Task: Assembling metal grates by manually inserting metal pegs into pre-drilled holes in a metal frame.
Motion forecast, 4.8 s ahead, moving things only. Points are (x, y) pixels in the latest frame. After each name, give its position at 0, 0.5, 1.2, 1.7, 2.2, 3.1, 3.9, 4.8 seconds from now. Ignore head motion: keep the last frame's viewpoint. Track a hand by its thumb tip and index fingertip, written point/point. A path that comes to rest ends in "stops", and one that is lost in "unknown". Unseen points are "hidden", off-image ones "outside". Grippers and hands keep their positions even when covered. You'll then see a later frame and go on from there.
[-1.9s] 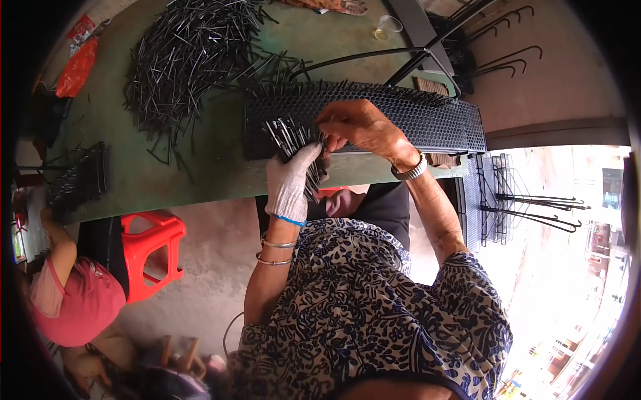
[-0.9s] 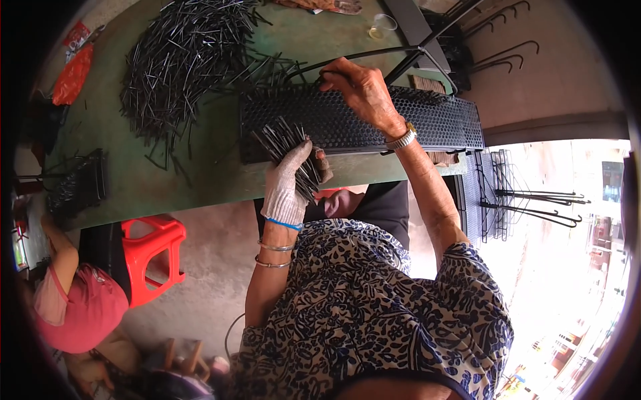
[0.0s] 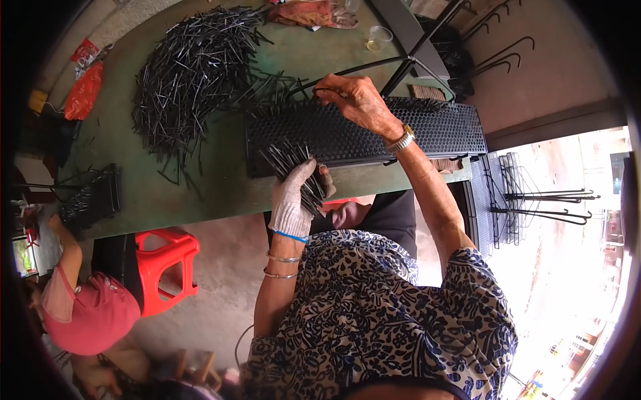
bundle of thin black metal pegs: (296, 170) (304, 168) (307, 165) (308, 165) (310, 163) (310, 161) (312, 162) (318, 167)
thin black metal peg: hidden hidden (329, 150) (331, 96) (322, 104) (334, 98) hidden hidden
thin black metal peg: hidden hidden hidden hidden hidden hidden (326, 143) (343, 98)
left hand: (309, 160)/(314, 160) (317, 158)/(323, 159) (321, 155)/(329, 155) (320, 155)/(326, 155) (326, 155)/(331, 156) (326, 153)/(328, 149) (329, 159)/(333, 155) (333, 155)/(338, 155)
right hand: (322, 94)/(320, 88) (317, 98)/(316, 90) (330, 143)/(327, 144) (339, 91)/(341, 88) (330, 107)/(332, 96) (342, 86)/(344, 81) (328, 138)/(328, 135) (352, 87)/(355, 85)

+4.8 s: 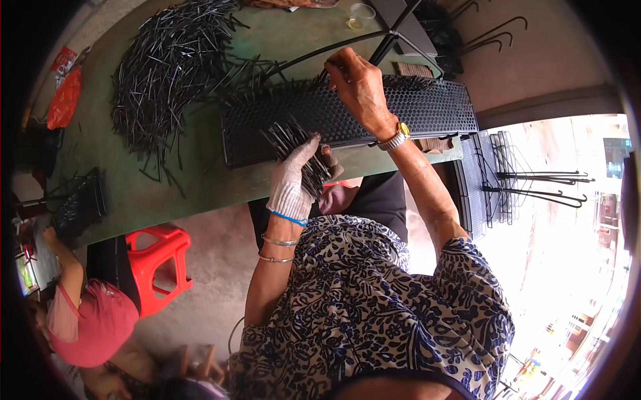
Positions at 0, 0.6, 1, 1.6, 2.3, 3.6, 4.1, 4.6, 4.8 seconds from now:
bundle of thin black metal pegs: (297, 153) (297, 150) (301, 149) (305, 151) (309, 151) (312, 154) stops
thin black metal peg: (322, 78) (303, 81) (312, 83) hidden hidden hidden hidden hidden hidden
thin black metal peg: hidden hidden hidden (328, 125) (332, 76) (325, 79) (322, 76) (319, 76) (316, 76)
left hand: (312, 139)/(319, 139) (311, 137)/(317, 137) (317, 138)/(322, 138) (325, 140)/(330, 139) (317, 137)/(324, 132) (323, 142)/(331, 146) unknown
right hand: (330, 66)/(333, 64) (306, 77)/(308, 72) (319, 83)/(323, 72) (327, 112)/(326, 117) (347, 66)/(345, 65) (336, 80)/(332, 73) (332, 78)/(327, 70) (326, 72)/(327, 69) (319, 71)/(324, 69)

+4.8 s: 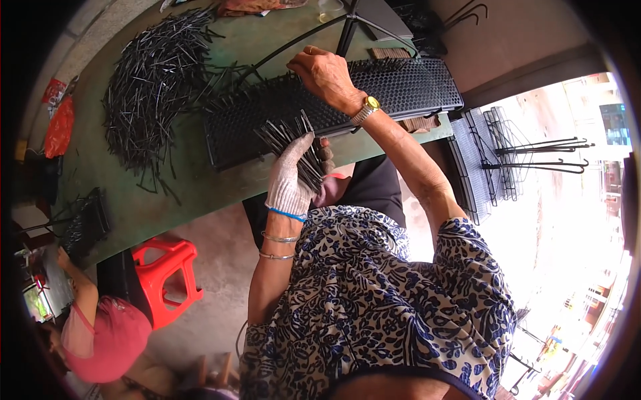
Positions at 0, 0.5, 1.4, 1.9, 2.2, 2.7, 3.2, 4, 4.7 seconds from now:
bundle of thin black metal pegs: (294, 148) (294, 145) (301, 146) (298, 144) (298, 142) (299, 143) (304, 142) (313, 154) (312, 147)
thin black metal peg: hidden (314, 124) (314, 69) (306, 71) hidden hidden hidden hidden hidden
thin black metal peg: hidden hidden hidden hidden hidden (325, 131) (324, 127) (330, 68) (320, 67)
left hand: (306, 134)/(315, 137) (311, 130)/(318, 129) (311, 127)/(317, 127) (312, 128)/(317, 129) (313, 128)/(318, 128) (320, 129)/(322, 129) (323, 126)/(327, 127) (317, 134)/(324, 133) (324, 130)/(331, 136)
right hand: (291, 67)/(296, 64) (312, 115)/(314, 119) (326, 60)/(327, 57) (312, 68)/(311, 63) (317, 77)/(318, 64) (323, 117)/(322, 119) (326, 118)/(326, 123) (340, 66)/(339, 60) (329, 68)/(324, 59)

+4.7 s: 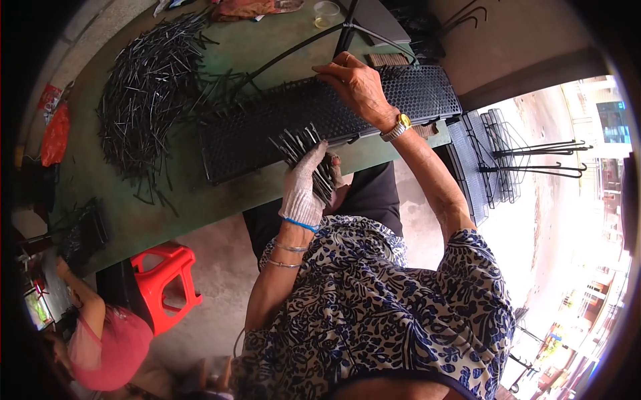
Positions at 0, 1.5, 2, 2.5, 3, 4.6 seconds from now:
bundle of thin black metal pegs: (309, 160) (318, 160) (316, 153) stops
thin black metal peg: (316, 76) (340, 70) (323, 77) (353, 74) (328, 72) (337, 73)
left hand: (320, 143)/(327, 149) (324, 139)/(331, 138) (330, 137)/(337, 144) (329, 135)/(337, 137) (332, 136)/(340, 147) (330, 138)/(336, 142)
right hand: (325, 77)/(320, 68) (346, 69)/(350, 64) (330, 81)/(333, 69) (357, 81)/(362, 75) (335, 71)/(335, 66) (343, 72)/(345, 65)

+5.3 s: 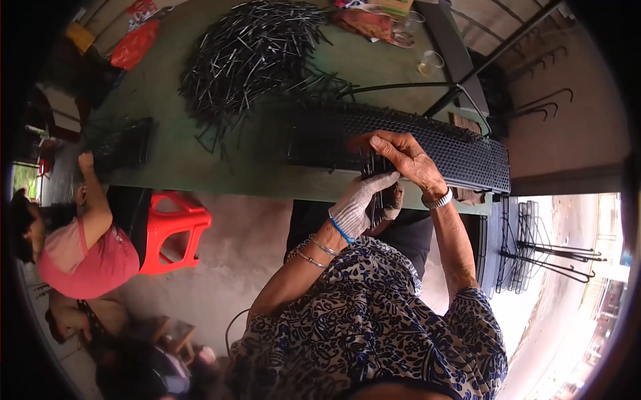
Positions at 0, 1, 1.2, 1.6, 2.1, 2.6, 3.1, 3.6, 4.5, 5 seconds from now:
bundle of thin black metal pegs: (377, 182) (233, 158) (223, 155) (230, 144) (255, 147) (261, 144) (264, 144) (289, 158) (293, 168) (297, 171)
thin black metal peg: hidden hidden hidden hidden hidden hidden (290, 146) (318, 125) (306, 113) hidden
left hand: (389, 170)/(396, 180) (242, 144)/(239, 141) (225, 140)/(229, 138) (226, 125)/(231, 130) (256, 127)/(261, 135) (261, 124)/(269, 130) (263, 124)/(276, 130) (288, 136)/(298, 145) (302, 155)/(310, 156) (311, 159)/(317, 159)
right hand: (369, 143)/(356, 144) (268, 162)/(269, 158) (265, 162)/(266, 159) (285, 100)/(291, 93) (316, 91)/(322, 90) (308, 105)/(309, 98) (301, 148)/(307, 142) (336, 112)/(337, 115) (313, 117)/(313, 109) (321, 135)/(319, 136)

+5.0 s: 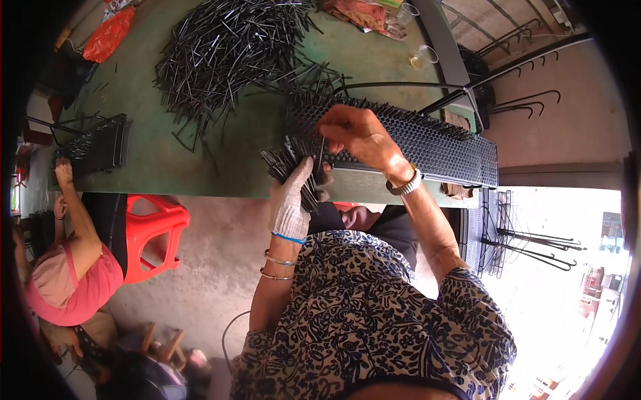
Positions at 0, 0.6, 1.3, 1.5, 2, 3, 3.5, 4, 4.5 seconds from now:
bundle of thin black metal pegs: (293, 170) (294, 167) (296, 166) (299, 166) (301, 168) (303, 171) (306, 168) stops
thin black metal peg: (322, 149) (318, 95) hidden hidden hidden hidden hidden hidden hidden
thin black metal peg: hidden hidden hidden (312, 146) (323, 156) (317, 91) (308, 90) (316, 94) hidden
left hand: (309, 158)/(314, 157) (308, 154)/(316, 154) (310, 154)/(316, 151) (316, 155)/(320, 153) (319, 158)/(322, 158) (314, 161)/(322, 157) (321, 156)/(327, 156) (323, 156)/(331, 156) (328, 160)/(331, 157)
right hand: (322, 132)/(319, 133) (325, 90)/(330, 87) (316, 128)/(317, 119) (316, 144)/(315, 142) (324, 140)/(324, 140) (323, 95)/(324, 89) (314, 90)/(316, 85) (323, 96)/(325, 90) (325, 146)/(323, 143)

